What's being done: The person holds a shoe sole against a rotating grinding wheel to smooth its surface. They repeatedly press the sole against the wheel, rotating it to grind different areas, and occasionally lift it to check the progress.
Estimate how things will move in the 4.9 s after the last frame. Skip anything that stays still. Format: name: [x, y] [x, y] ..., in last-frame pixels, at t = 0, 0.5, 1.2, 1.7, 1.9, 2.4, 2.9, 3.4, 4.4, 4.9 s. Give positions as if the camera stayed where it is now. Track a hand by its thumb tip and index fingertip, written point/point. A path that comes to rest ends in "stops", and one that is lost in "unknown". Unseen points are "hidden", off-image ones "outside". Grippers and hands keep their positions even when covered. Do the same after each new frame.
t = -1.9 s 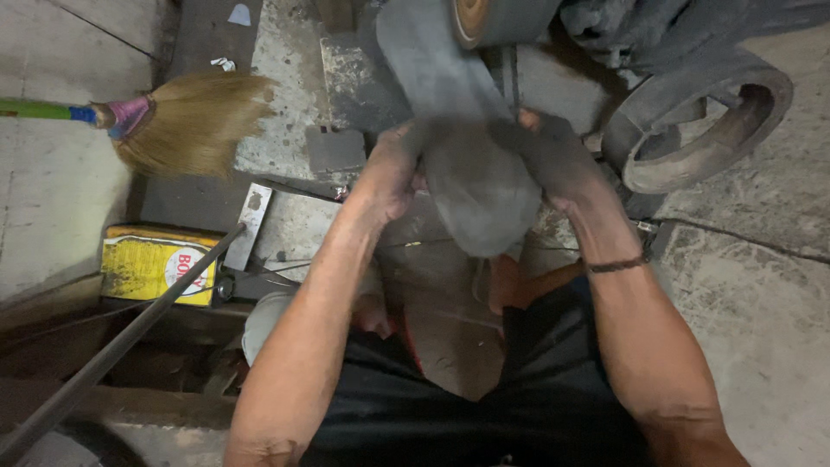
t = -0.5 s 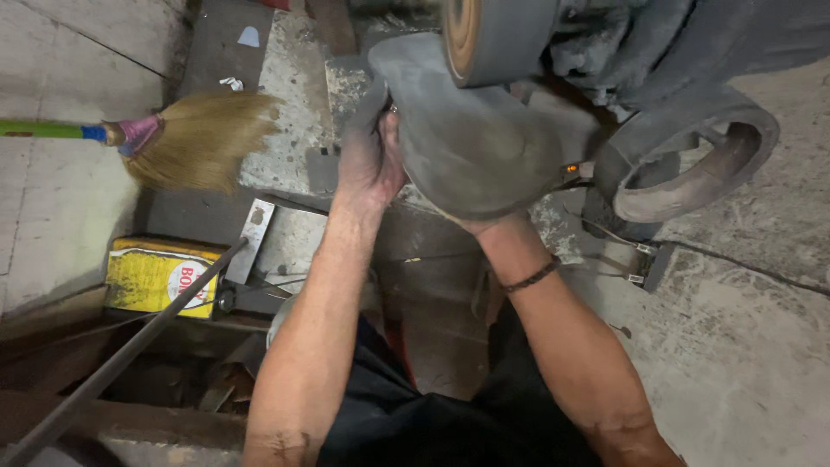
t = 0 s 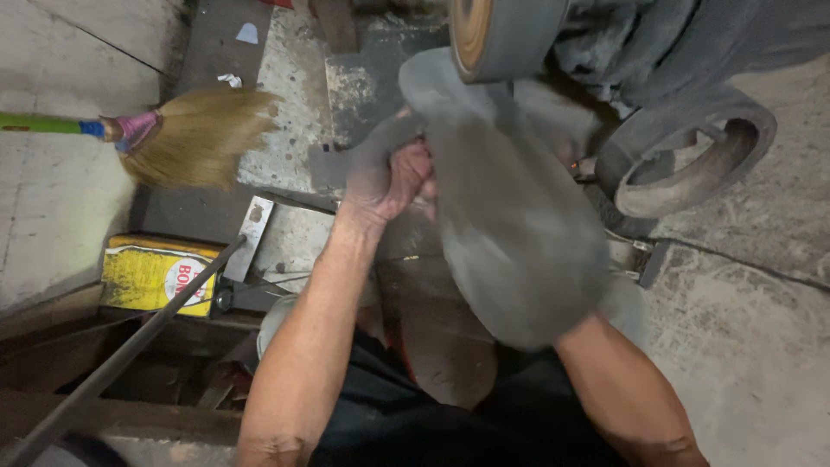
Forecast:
gray shoe sole with yellow underside: [503, 192] [503, 140] [487, 130] [504, 142] [483, 111] [520, 142] [504, 106] [477, 84] [564, 140] [553, 129]
left hand: [398, 112]/[424, 116] [415, 88]/[422, 113] [404, 96]/[403, 119] [417, 101]/[416, 118] [406, 75]/[414, 89] [428, 111]/[437, 124] [432, 77]/[437, 92] [414, 73]/[433, 56] [474, 93]/[492, 75] [461, 94]/[487, 73]
right hand: [530, 170]/[508, 172] [531, 164]/[507, 164] [513, 162]/[490, 159] [516, 168]/[494, 162] [509, 166]/[490, 159] [504, 102]/[481, 87] [509, 95]/[494, 78] [505, 68]/[445, 54] [569, 123]/[544, 108] [566, 96]/[501, 76]

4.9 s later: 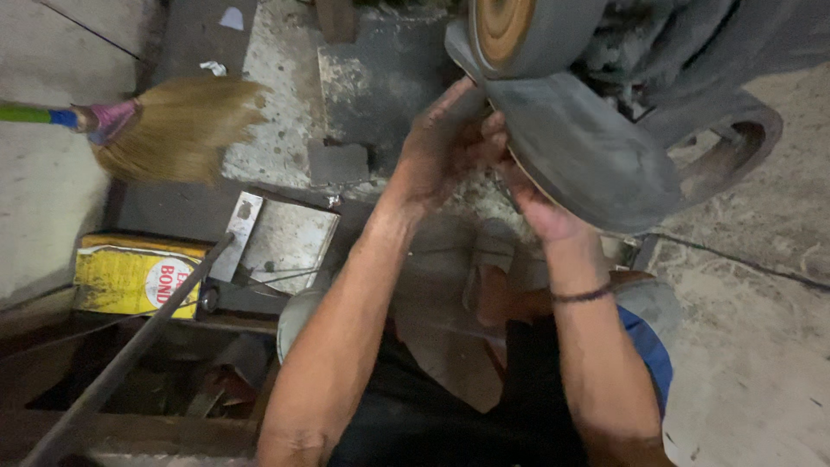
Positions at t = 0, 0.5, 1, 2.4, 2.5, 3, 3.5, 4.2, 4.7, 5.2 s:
gray shoe sole with yellow underside: [565, 134] [562, 213] [499, 103] [564, 171] [570, 189] [542, 179] [504, 297] [526, 398] [589, 402] [592, 384]
left hand: [475, 96]/[501, 75] [469, 91]/[511, 99] [445, 82]/[462, 88] [463, 109]/[473, 124] [476, 125]/[480, 136] [488, 151]/[498, 155] [525, 318]/[509, 283] [552, 408]/[525, 368] outside/[583, 425] [470, 348]/[472, 318]
right hand: [577, 100]/[512, 78] [581, 131]/[543, 105] [544, 173]/[530, 156] [534, 203]/[538, 196] [534, 206]/[538, 199] [570, 207]/[566, 207] [665, 361]/[620, 313] outside/[649, 430] [638, 395]/[633, 341] [716, 394]/[686, 348]

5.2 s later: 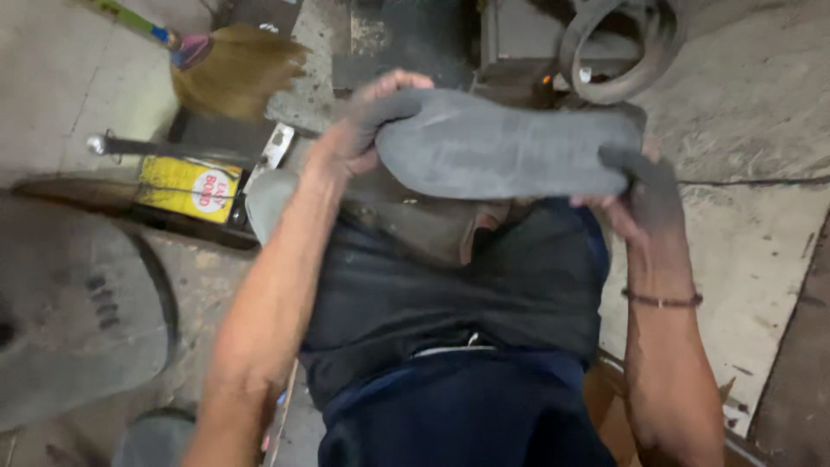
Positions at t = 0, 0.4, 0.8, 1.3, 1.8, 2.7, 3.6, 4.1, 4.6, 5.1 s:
gray shoe sole with yellow underside: [511, 149] [500, 93] outside outside [460, 10] outside [468, 10] outside [478, 47] outside
left hand: [417, 99]/[422, 85] [399, 11]/[453, 16] outside outside outside outside outside outside [440, 14]/[450, 15] outside
right hand: [602, 151]/[588, 134] [577, 172]/[546, 142] [508, 31]/[499, 39] [487, 28]/[495, 37] [498, 56]/[494, 71] outside/[481, 0] [496, 60]/[496, 53] [488, 14]/[474, 31] [495, 94]/[489, 124] [484, 26]/[480, 44]

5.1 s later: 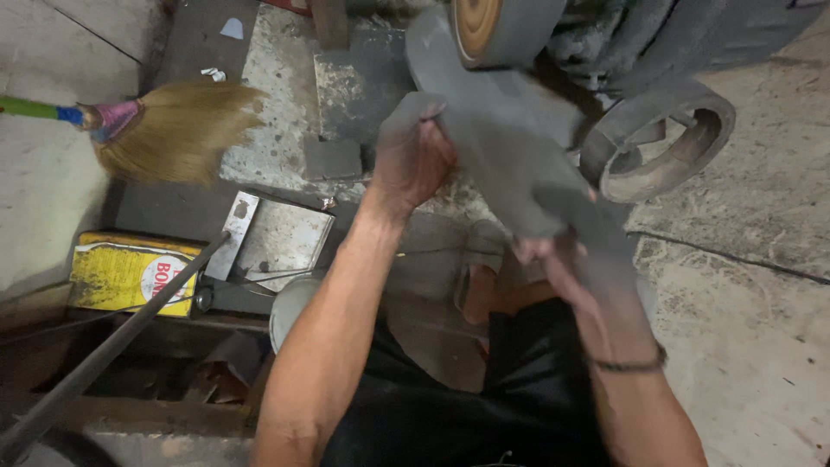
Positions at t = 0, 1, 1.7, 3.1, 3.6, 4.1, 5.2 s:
gray shoe sole with yellow underside: [501, 132] [513, 167] [499, 190] [591, 222] [557, 212] [555, 210] [561, 216]
left hand: [446, 63]/[464, 64] [469, 97]/[474, 91] [455, 114]/[460, 104] [483, 200]/[514, 190] [431, 174]/[493, 187] [418, 177]/[487, 181] [459, 205]/[456, 160]
right hand: [535, 200]/[525, 210] [531, 226]/[533, 230] [506, 319]/[499, 325] [722, 216]/[712, 215] [691, 205]/[679, 216] [698, 197]/[649, 211] [687, 280]/[717, 258]

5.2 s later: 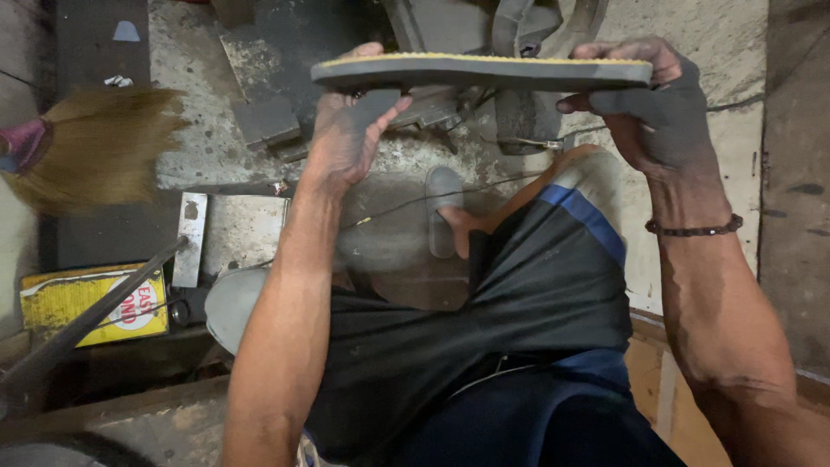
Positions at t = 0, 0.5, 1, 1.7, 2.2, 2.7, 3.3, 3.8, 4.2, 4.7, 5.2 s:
gray shoe sole with yellow underside: [482, 71] [479, 82] [494, 80] [475, 86] [436, 111] [415, 46] [395, 33] [385, 89] [373, 109] [330, 44] [339, 78]
left hand: [391, 88]/[378, 52] [373, 70]/[366, 31] [405, 93]/[398, 44] [397, 79]/[398, 51] [372, 69]/[367, 61] [329, 8]/outside [327, 5]/outside [342, 33]/[344, 46] [341, 32]/[336, 39] [305, 5]/[302, 37] [302, 84]/[302, 104]
right hand: [600, 98]/[616, 64] [613, 89]/[616, 74] [593, 77]/[601, 78] [536, 138]/[544, 116] [497, 211]/[491, 186] [504, 91]/[515, 110] [470, 57]/[443, 65] [421, 186]/[404, 134] [417, 50]/[423, 46] outside [395, 17]/[378, 19]

